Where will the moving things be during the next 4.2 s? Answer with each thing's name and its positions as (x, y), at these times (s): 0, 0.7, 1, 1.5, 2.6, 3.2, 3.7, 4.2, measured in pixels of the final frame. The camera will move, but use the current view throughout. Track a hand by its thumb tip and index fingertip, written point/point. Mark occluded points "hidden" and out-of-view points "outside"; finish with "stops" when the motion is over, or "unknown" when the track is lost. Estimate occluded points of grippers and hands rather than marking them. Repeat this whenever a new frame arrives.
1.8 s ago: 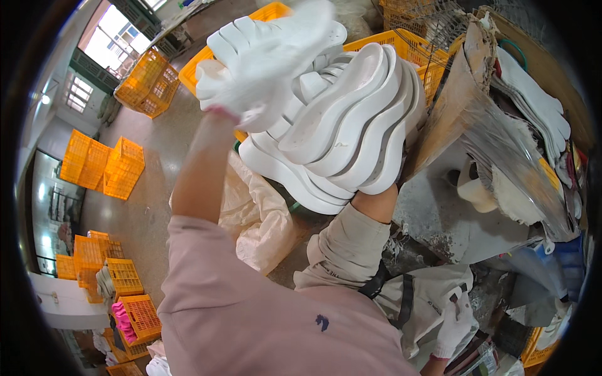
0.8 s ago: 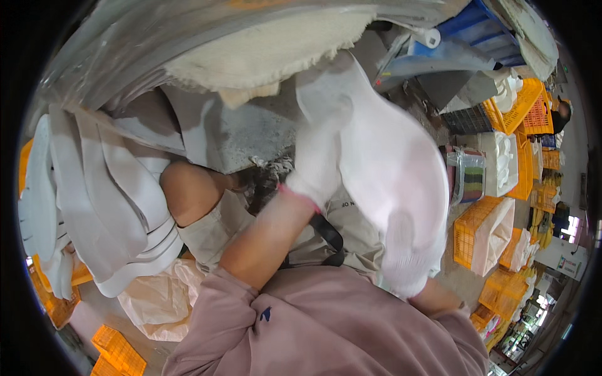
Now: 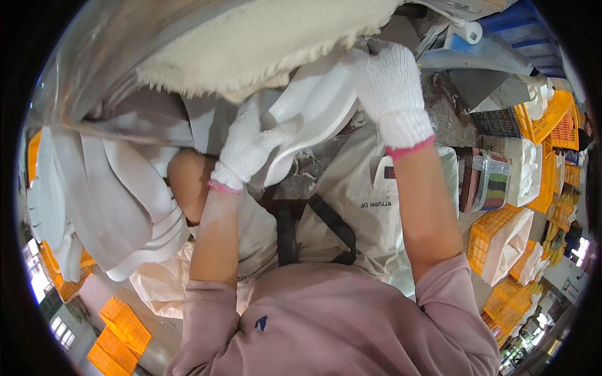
white shoe sole: (309, 111) (359, 68) (339, 63) (362, 126) (294, 102) (296, 129) (310, 145) (301, 134)
left hand: (295, 120)/(274, 97) (339, 66)/(333, 47) (325, 74)/(320, 68) (347, 79)/(348, 76) (280, 83)/(304, 82) (296, 95)/(293, 88) (303, 80)/(312, 76) (258, 93)/(305, 92)
right hand: (347, 56)/(353, 57) (383, 96)/(425, 63) (363, 76)/(392, 52) (362, 107)/(367, 71) (289, 129)/(301, 115) (260, 112)/(286, 106) (273, 176)/(283, 124) (295, 209)/(315, 169)

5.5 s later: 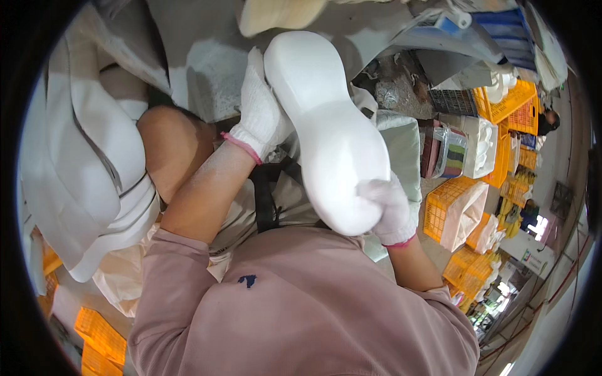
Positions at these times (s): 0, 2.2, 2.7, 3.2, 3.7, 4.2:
white shoe sole: (55, 160) (45, 176) (45, 165) (213, 253) (368, 116) (353, 49)
left hand: (259, 54)/(296, 50) (37, 189)/(37, 136) unknown
right hand: (364, 185)/(354, 157) (93, 205)/(88, 192) (96, 204)/(91, 185) (310, 202)/(260, 151) (388, 187)/(405, 160) (381, 67)/(395, 41)

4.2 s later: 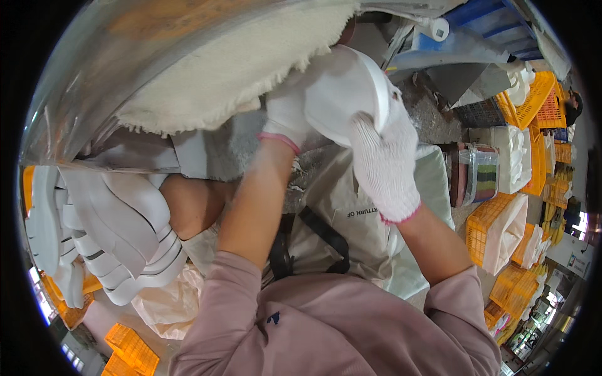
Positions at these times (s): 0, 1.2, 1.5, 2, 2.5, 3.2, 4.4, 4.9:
white shoe sole: (343, 94) (331, 80) (301, 81) (336, 129) (263, 120) (266, 111) (266, 122) (262, 114)
left hand: (323, 92)/(314, 72) (320, 79)/(314, 69) (270, 90)/(256, 92) (316, 86)/(319, 84) (241, 94)/(265, 86) (279, 109)/(272, 94) (246, 103)/(260, 90) (239, 92)/(274, 86)
right hand: (358, 118)/(371, 82) (349, 109)/(388, 74) (332, 82)/(349, 68) (328, 147)/(327, 97) (280, 167)/(277, 148) (245, 139)/(266, 126) (246, 152)/(267, 120) (270, 169)/(276, 153)

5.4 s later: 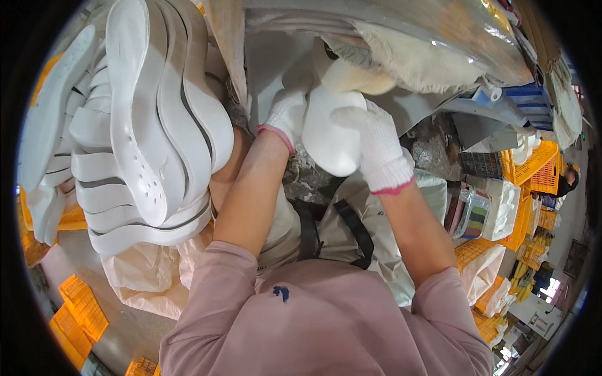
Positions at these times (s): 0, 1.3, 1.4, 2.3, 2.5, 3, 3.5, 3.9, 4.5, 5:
white shoe sole: (136, 113) (117, 109) (106, 133) (416, 177) (431, 149) (364, 110) (406, 145) (405, 95) (382, 149) (349, 149)
left hand: (309, 73)/(311, 69) (165, 136)/(142, 103) (108, 162)/(116, 128) (401, 137)/(398, 127) (398, 111)/(395, 98) (326, 106)/(293, 89) (399, 118)/(398, 119) (379, 83)/(377, 79) (384, 118)/(379, 109) (327, 93)/(366, 109)
right hand: (337, 125)/(336, 108) (218, 233)/(190, 190) (173, 211)/(144, 159) (416, 236)/(442, 213) (436, 193)/(468, 168) (415, 93)/(411, 95) (412, 134)/(419, 125) (421, 119)/(451, 104) (399, 94)/(406, 82) (359, 189)/(358, 160)

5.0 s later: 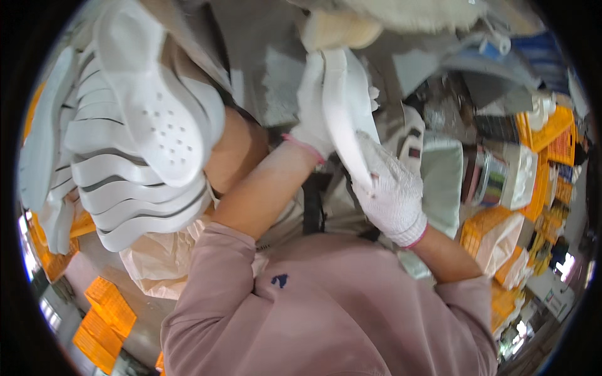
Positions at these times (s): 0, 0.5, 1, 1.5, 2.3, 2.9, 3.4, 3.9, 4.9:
white shoe sole: (344, 111) (339, 68) (343, 79) (325, 119) (351, 86) (338, 102) (334, 78) (343, 85) (388, 139)
left hand: (315, 55)/(362, 68) (346, 66)/(336, 53) (327, 59)/(333, 59) (310, 55)/(297, 53) (322, 60)/(334, 61) (307, 40)/(350, 53) (336, 60)/(338, 57) (316, 56)/(341, 66) (351, 96)/(352, 94)
right hand: (360, 154)/(355, 122) (340, 85)/(351, 85) (331, 101)/(351, 87) (328, 78)/(334, 64) (339, 112)/(360, 83) (325, 136)/(332, 117) (325, 105)/(346, 74) (337, 133)/(350, 110) (418, 205)/(417, 177)

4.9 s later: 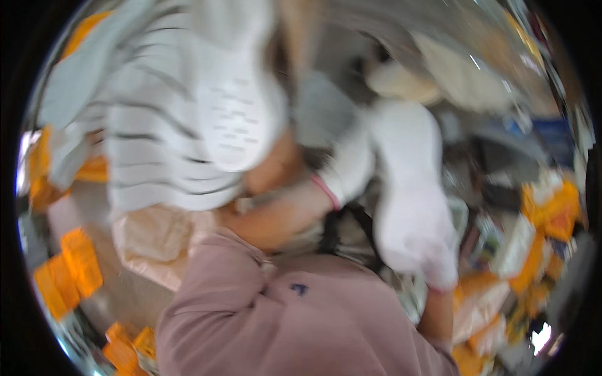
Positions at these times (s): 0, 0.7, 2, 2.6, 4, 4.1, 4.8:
white shoe sole: (235, 80) (188, 88) (414, 175) (435, 120) (439, 143) (442, 141) (393, 143)
white shoe sole: (275, 103) (252, 60) hidden hidden hidden hidden hidden
left hand: (393, 139)/(392, 137) (208, 159)/(190, 109) (383, 154)/(387, 139) (406, 96)/(404, 86) (419, 122)/(423, 117) (421, 122)/(425, 115) (400, 136)/(390, 127)
right hand: (420, 246)/(423, 222) (242, 181)/(265, 88) (445, 221)/(448, 204) (448, 142)/(459, 128) (443, 180)/(480, 165) (445, 179)/(482, 165) (433, 97)/(439, 99)

